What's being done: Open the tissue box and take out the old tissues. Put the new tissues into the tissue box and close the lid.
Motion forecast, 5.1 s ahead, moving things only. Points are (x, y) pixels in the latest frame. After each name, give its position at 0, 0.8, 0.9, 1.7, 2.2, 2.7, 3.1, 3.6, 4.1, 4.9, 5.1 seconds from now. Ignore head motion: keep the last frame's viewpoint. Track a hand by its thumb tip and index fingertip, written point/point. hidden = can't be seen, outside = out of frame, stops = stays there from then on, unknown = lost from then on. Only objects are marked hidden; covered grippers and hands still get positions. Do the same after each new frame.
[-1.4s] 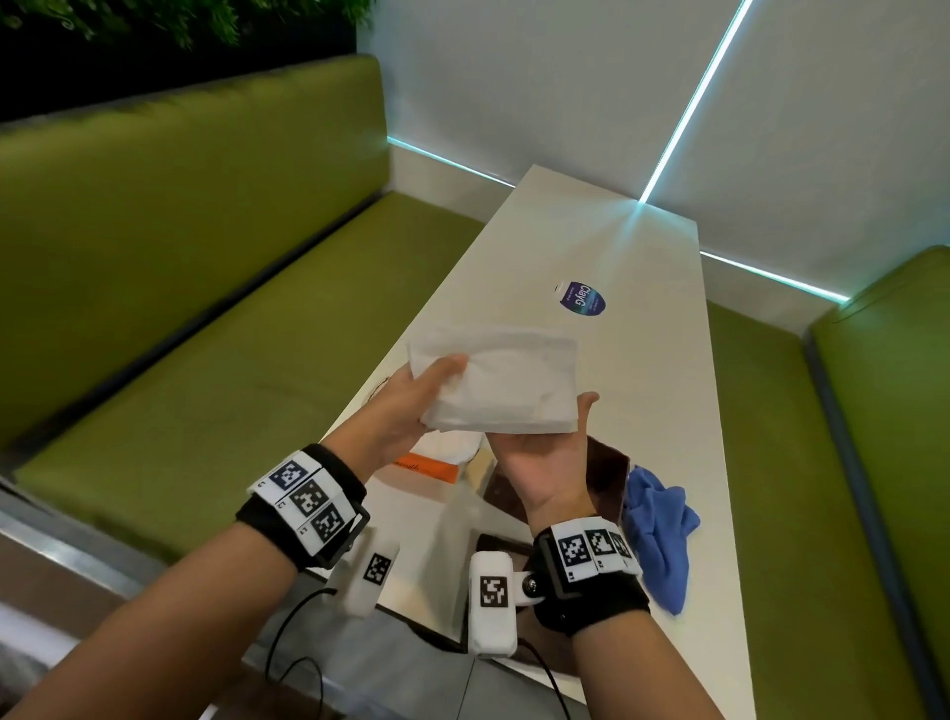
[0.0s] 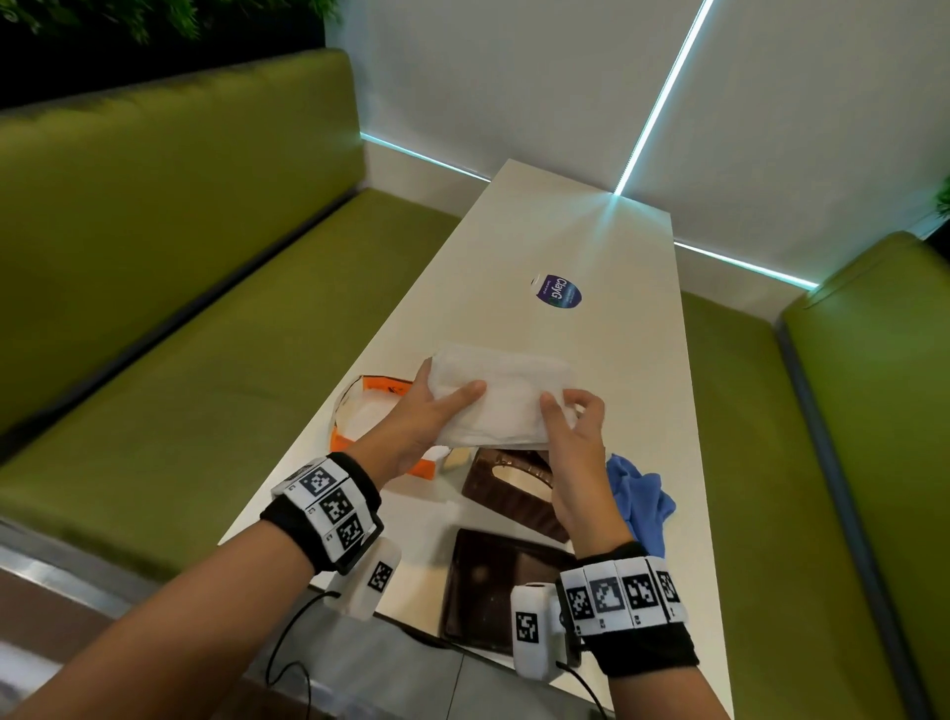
white tissue stack: (502, 398) (552, 460) (552, 457) (503, 444) stops
white tissue stack: (374, 416) (374, 416) (374, 416) (398, 417) (391, 391) (371, 392) (368, 380) (356, 351) (358, 333) (377, 338) (432, 330)
single white tissue: hidden hidden hidden hidden hidden hidden hidden hidden hidden (382, 424) (400, 435)
left hand: (483, 379)/(463, 357) (518, 445)/(507, 423) (518, 447)/(512, 426) (407, 384)/(422, 383) (409, 429)/(406, 404) (399, 428)/(407, 424) (379, 424)/(387, 401) (393, 381)/(380, 337) (393, 339)/(377, 303) (394, 313)/(404, 332) (408, 404)/(415, 415)
right hand: (544, 394)/(558, 391) (565, 467)/(570, 465) (561, 466)/(569, 462) (455, 414)/(448, 397) (403, 438)/(410, 434) (403, 438)/(413, 424) (413, 429)/(430, 410) (416, 398)/(435, 380) (426, 361)/(445, 350) (473, 360)/(477, 342) (535, 353)/(546, 335)

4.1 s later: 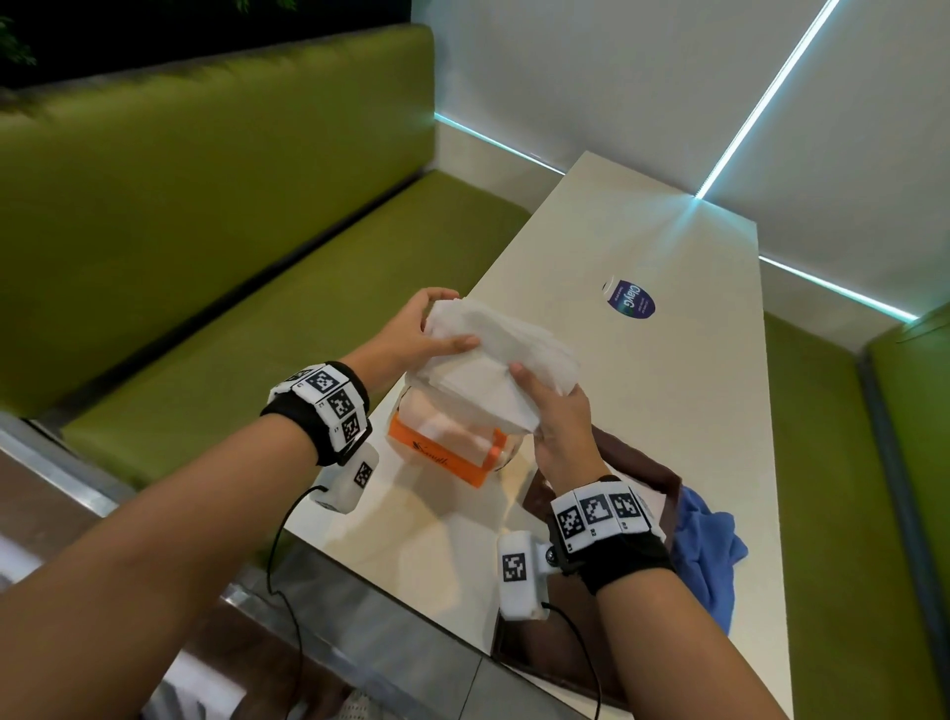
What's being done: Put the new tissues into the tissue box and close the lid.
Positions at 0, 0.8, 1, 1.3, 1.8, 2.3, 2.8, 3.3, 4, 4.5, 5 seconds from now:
white tissue stack: (493, 361) (535, 373) (607, 381) (630, 412) (629, 417) (620, 420) (623, 430) (617, 431) (560, 457) (563, 453) (595, 451)
single white tissue: hidden (453, 428) (468, 441) (484, 436) (482, 439) (482, 431) (485, 432) (495, 362) (569, 449) (568, 459) hidden
left hand: (474, 342)/(459, 301) (479, 315)/(485, 334) (476, 407)/(481, 419) (475, 423)/(482, 409) (478, 424)/(469, 422) (468, 420)/(476, 401) (467, 428)/(469, 418) (499, 356)/(479, 351) (611, 419)/(612, 404) (603, 446)/(618, 369) (605, 397)/(599, 373)
right hand: (507, 369)/(524, 358) (561, 376)/(564, 355) (632, 377)/(644, 358) (663, 411)/(667, 393) (661, 417)/(664, 399) (657, 419)/(658, 400) (659, 432)/(658, 415) (654, 432)/(655, 410) (595, 424)/(577, 424) (602, 441)/(580, 419) (650, 434)/(627, 420)

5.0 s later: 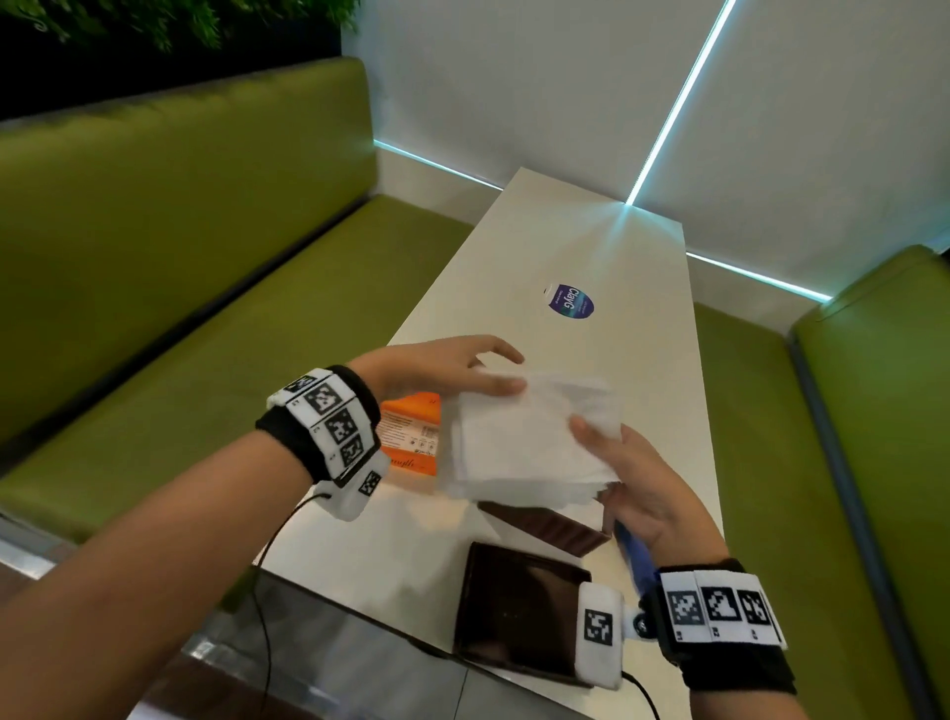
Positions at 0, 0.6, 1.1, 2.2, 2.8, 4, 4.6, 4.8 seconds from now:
white tissue stack: (528, 439) (553, 415) (536, 381) (551, 419) (571, 452) (563, 472) (551, 468) (551, 466)
left hand: (527, 386)/(525, 367) (532, 378)/(506, 348) (493, 342)/(484, 340) (503, 358)/(493, 339) (549, 427)/(549, 395) (521, 457)/(541, 425) (515, 462)/(529, 447) (516, 459)/(529, 441)
right hand: (573, 417)/(554, 408) (597, 406)/(582, 393) (555, 439)/(553, 394) (577, 414)/(598, 395) (622, 443)/(638, 409) (576, 474)/(598, 449) (566, 486)/(566, 443) (568, 483)/(566, 450)

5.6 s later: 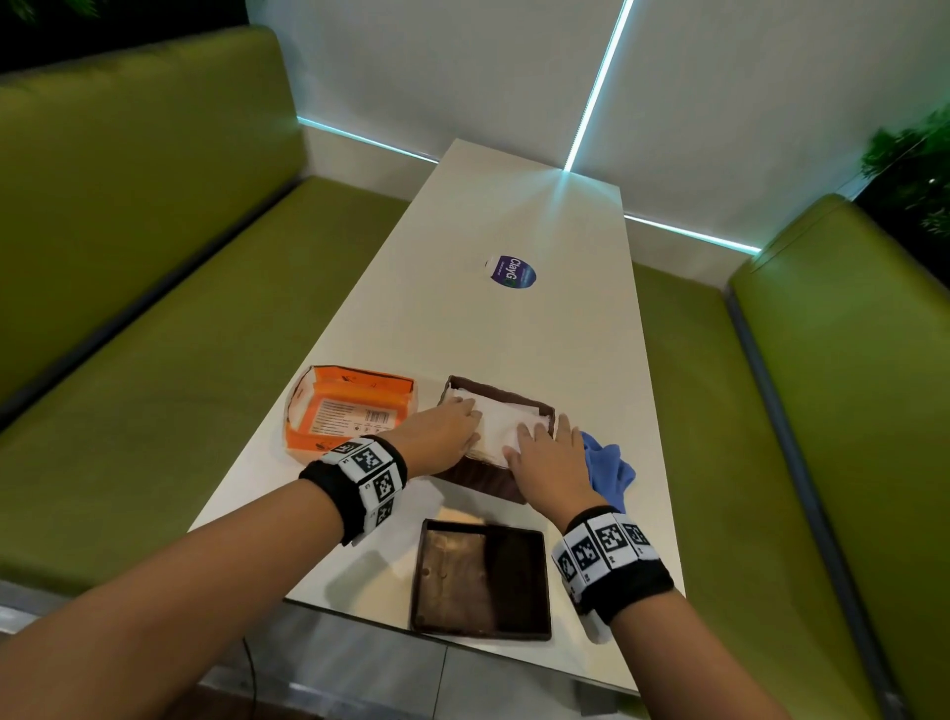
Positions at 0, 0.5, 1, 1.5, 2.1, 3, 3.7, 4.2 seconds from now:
brown tissue box: (494, 442) (494, 442) (494, 442) (494, 442) (494, 442) (498, 431) (505, 429) (517, 423)
dark brown box lid: (481, 579) (481, 579) (481, 579) (470, 578) (496, 415) (492, 426) (514, 429) (517, 500)
left hand: (474, 430)/(475, 414) (468, 441)/(466, 424) (459, 560)/(473, 525) (412, 609)/(423, 597) (461, 373)/(449, 357) (470, 387)/(451, 371) (484, 382)/(464, 375) (520, 472)/(484, 348)
right hand: (509, 447)/(525, 421) (497, 463)/(511, 436) (482, 580)/(501, 528) (523, 673)/(526, 636) (544, 393)/(546, 405) (523, 402)/(538, 389) (552, 400)/(544, 425) (644, 416)/(566, 417)

